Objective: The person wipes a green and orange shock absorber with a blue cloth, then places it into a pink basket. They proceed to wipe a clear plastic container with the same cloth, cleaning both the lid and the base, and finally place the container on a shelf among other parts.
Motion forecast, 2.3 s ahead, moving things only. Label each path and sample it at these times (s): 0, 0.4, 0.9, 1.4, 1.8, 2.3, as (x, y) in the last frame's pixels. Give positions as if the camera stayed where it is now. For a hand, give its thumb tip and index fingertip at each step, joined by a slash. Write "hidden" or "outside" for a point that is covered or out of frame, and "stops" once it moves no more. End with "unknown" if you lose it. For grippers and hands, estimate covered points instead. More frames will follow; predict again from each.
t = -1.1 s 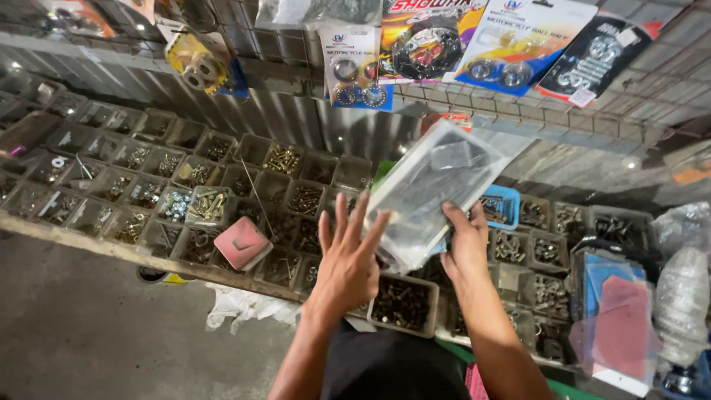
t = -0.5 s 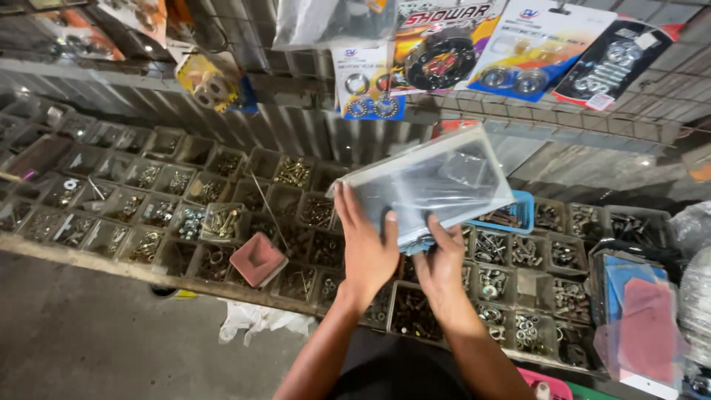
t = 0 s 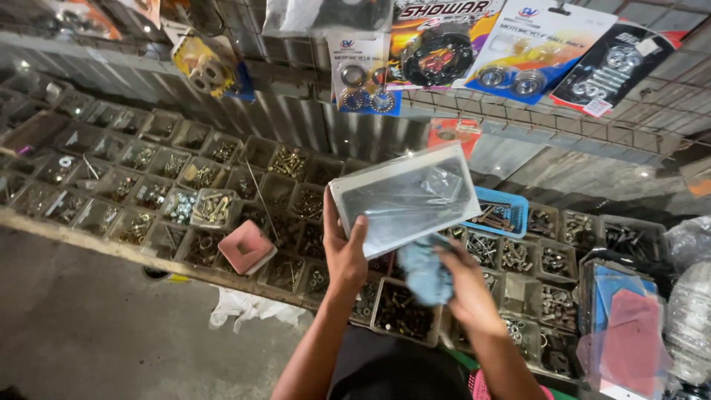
clear plastic container: (404, 200) (426, 220) (409, 238) (383, 228) (374, 227) (372, 229)
blue cloth: (427, 268) (442, 205) (372, 201) (381, 192) (369, 186) (363, 186)
left hand: (361, 217)/(322, 187) (382, 236)/(353, 202) (370, 257)/(363, 222) (345, 248)/(341, 216) (332, 232)/(332, 206) (323, 233)/(327, 207)
right hand: (436, 246)/(437, 237) (438, 224)/(451, 187) (369, 229)/(364, 196) (360, 212)/(361, 198) (347, 210)/(348, 204) (345, 210)/(348, 203)

